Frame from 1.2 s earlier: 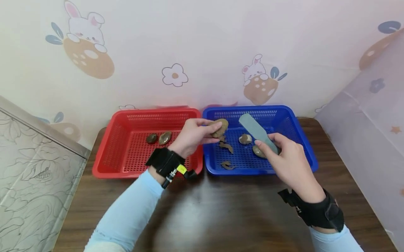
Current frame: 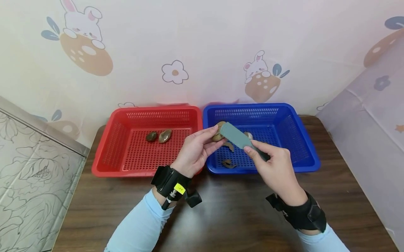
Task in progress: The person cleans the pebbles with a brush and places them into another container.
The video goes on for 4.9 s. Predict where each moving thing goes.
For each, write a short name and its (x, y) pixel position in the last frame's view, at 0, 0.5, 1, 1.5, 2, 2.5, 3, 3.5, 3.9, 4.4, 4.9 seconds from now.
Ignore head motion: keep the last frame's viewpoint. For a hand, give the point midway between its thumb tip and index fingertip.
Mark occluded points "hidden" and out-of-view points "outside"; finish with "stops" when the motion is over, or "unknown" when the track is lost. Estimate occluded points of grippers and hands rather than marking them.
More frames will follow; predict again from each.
grey-green brush: (244, 141) (248, 138) (245, 138) (241, 137) (245, 136) (247, 137) (251, 137) (249, 140) (253, 138) (250, 141) (246, 144)
large olive-brown pebble: (218, 131) (220, 133) (219, 135) (218, 136) (219, 136) (221, 138) (225, 138) (223, 136) stops
right hand: (254, 146) (257, 144) (255, 144) (252, 142) (255, 141) (258, 142) (261, 143) (261, 145) (263, 145) (259, 146) (258, 147)

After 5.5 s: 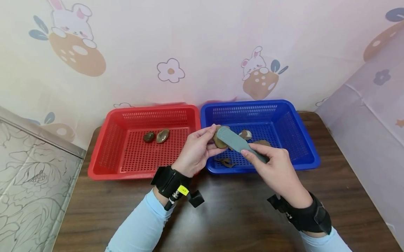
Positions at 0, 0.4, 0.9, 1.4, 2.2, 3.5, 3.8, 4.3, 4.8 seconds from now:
grey-green brush: (241, 145) (246, 140) (246, 141) (252, 139) (252, 139) (241, 138) (248, 134) (243, 137) (242, 135)
large olive-brown pebble: (220, 138) (223, 139) (221, 139) (220, 137) (222, 138) (223, 136) (220, 135) (217, 133) (215, 130)
left hand: (224, 126) (227, 130) (224, 130) (222, 129) (227, 131) (232, 136) (227, 129) (221, 125) (218, 122)
right hand: (251, 150) (255, 145) (254, 146) (260, 144) (259, 144) (255, 142) (257, 141) (256, 142) (252, 141)

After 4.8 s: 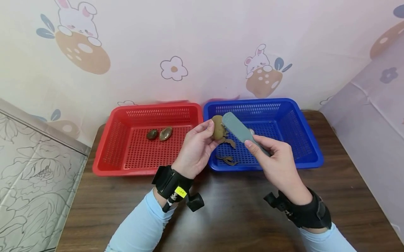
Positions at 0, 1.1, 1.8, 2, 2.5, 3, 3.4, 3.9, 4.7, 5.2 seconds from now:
large olive-brown pebble: (218, 128) (220, 128) (217, 126) (216, 127) (216, 126) (215, 126) (215, 127) (220, 129) (221, 130) (224, 133)
left hand: (221, 120) (223, 120) (220, 120) (218, 119) (219, 120) (218, 119) (219, 120) (223, 122) (224, 123) (228, 124)

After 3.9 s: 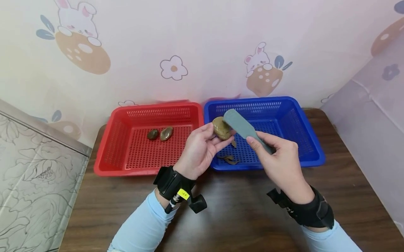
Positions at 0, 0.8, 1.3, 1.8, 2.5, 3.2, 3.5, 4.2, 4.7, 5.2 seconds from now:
grey-green brush: (247, 130) (252, 129) (241, 132) (245, 130) (250, 127) (247, 128) (244, 130) (246, 131) (237, 137) (242, 130)

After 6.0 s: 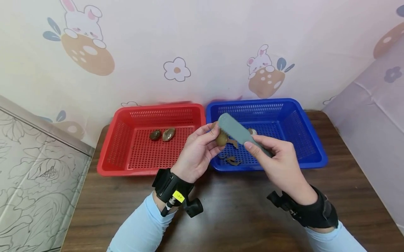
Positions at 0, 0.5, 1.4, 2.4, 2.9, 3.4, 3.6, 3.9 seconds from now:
grey-green brush: (242, 134) (252, 126) (262, 122) (264, 124) (265, 122) (273, 118) (276, 116) (275, 114)
large olive-brown pebble: (222, 135) (209, 130) (145, 133) (141, 148) stops
left hand: (226, 125) (215, 120) (159, 127) (151, 145) (150, 144) (163, 116) (184, 107) (228, 99)
right hand: (255, 140) (261, 134) (271, 128) (272, 129) (274, 128) (283, 123) (285, 123) (286, 121)

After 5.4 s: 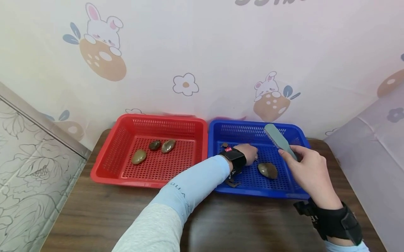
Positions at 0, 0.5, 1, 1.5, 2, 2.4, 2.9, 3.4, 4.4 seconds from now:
grey-green brush: (282, 143) (282, 144) (281, 143) (272, 152) (252, 163) (247, 161) stops
small muddy white pebble: (256, 157) (255, 153) (254, 149) (224, 147) (225, 152) (224, 150) (222, 150) (220, 151) (220, 153)
left hand: (263, 157) (263, 158) (258, 153) (234, 143) (230, 146) (228, 144) (227, 144) stops
right hand: (291, 150) (292, 151) (291, 152) (280, 161) (262, 169) (258, 168) stops

